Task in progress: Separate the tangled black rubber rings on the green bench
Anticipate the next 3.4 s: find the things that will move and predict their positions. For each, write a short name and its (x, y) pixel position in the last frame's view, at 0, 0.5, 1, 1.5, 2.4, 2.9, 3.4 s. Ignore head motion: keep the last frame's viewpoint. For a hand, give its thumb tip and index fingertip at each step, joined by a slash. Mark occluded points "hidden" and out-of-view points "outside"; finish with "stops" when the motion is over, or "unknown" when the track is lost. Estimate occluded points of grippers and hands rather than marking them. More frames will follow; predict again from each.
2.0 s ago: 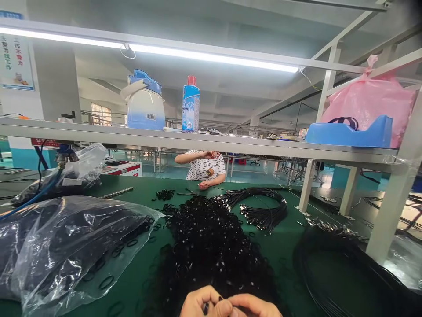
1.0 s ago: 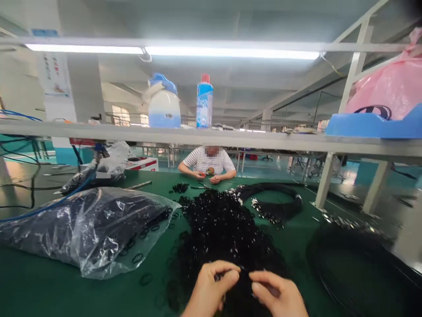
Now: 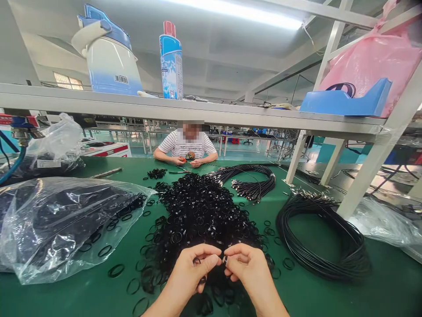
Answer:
small knot of black rubber rings: (223, 258) (220, 250) (219, 257) (218, 260) (218, 269) (218, 269) (202, 264)
left hand: (221, 254)/(221, 255) (218, 247)/(215, 258) (219, 251)/(218, 261) (220, 252)/(218, 262) (219, 273)/(217, 284) (214, 270)/(219, 277) (205, 264)/(210, 272)
right hand: (223, 258)/(224, 257) (227, 255)/(229, 254) (224, 262)/(220, 262) (226, 263)/(221, 270) (227, 268)/(223, 275) (227, 267)/(223, 274) (235, 254)/(234, 263)

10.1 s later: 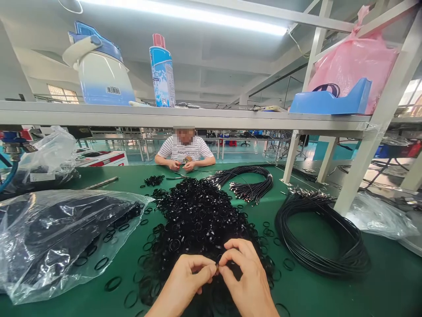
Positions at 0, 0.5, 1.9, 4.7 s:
small knot of black rubber rings: (218, 266) (216, 275) (216, 275) hidden
left hand: (218, 267)/(220, 277) (213, 276)/(217, 290) (213, 278)/(215, 295) (137, 211)/(136, 206)
right hand: (227, 266)/(221, 268) (223, 270)/(216, 270) (225, 271)/(215, 278) unknown

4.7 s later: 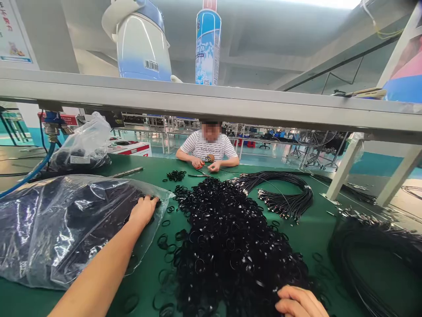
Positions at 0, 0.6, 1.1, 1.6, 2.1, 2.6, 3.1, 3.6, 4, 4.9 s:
handful of black rubber rings: (152, 203) (142, 207) outside outside hidden hidden hidden hidden hidden outside
left hand: (159, 206)/(158, 200) (148, 204)/(148, 200) outside unknown

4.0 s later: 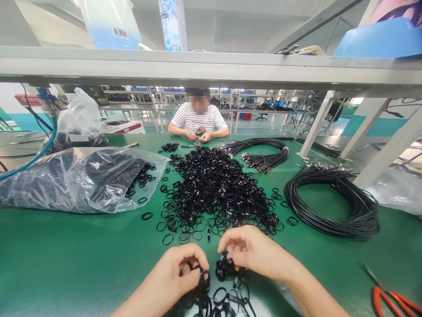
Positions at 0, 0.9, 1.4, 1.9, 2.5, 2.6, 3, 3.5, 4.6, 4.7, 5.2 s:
handful of black rubber rings: (218, 294) (223, 264) stops
small tangle of black rubber rings: (225, 263) (227, 240) (234, 235) (237, 225) (233, 222) (235, 222) (231, 220) stops
left hand: (210, 274)/(208, 276) (222, 239)/(222, 242) (228, 239)/(230, 245) (232, 220)/(232, 222) (225, 214)/(226, 223) (223, 211)/(223, 222) (229, 221)/(230, 221) (230, 217)/(230, 216) (228, 221)/(227, 226) (227, 219)/(227, 229) (229, 218)/(227, 221)
right hand: (235, 259)/(220, 257) (239, 234)/(233, 235) (240, 230)/(235, 227) (240, 227)/(236, 225) (236, 228)/(234, 230) (238, 226)/(234, 228) (236, 224)/(233, 227) (229, 225)/(230, 223) (229, 220)/(231, 219) (228, 220)/(231, 219) (231, 216)/(232, 217)

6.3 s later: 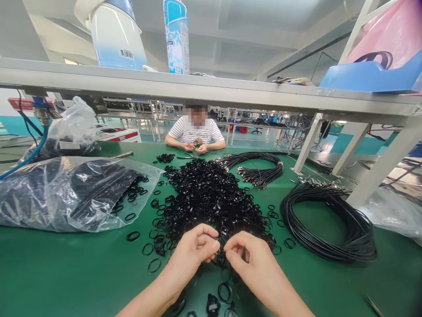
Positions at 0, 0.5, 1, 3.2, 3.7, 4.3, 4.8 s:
red-handled scissors: (375, 308) (375, 308) (375, 308) hidden (239, 187) (222, 167) (212, 144)
left hand: (222, 241)/(218, 237) (224, 241)/(219, 235) (223, 250)/(220, 236) (195, 257)/(199, 250) unknown
right hand: (233, 252)/(226, 257) (223, 255)/(222, 269) (228, 250)/(225, 260) unknown

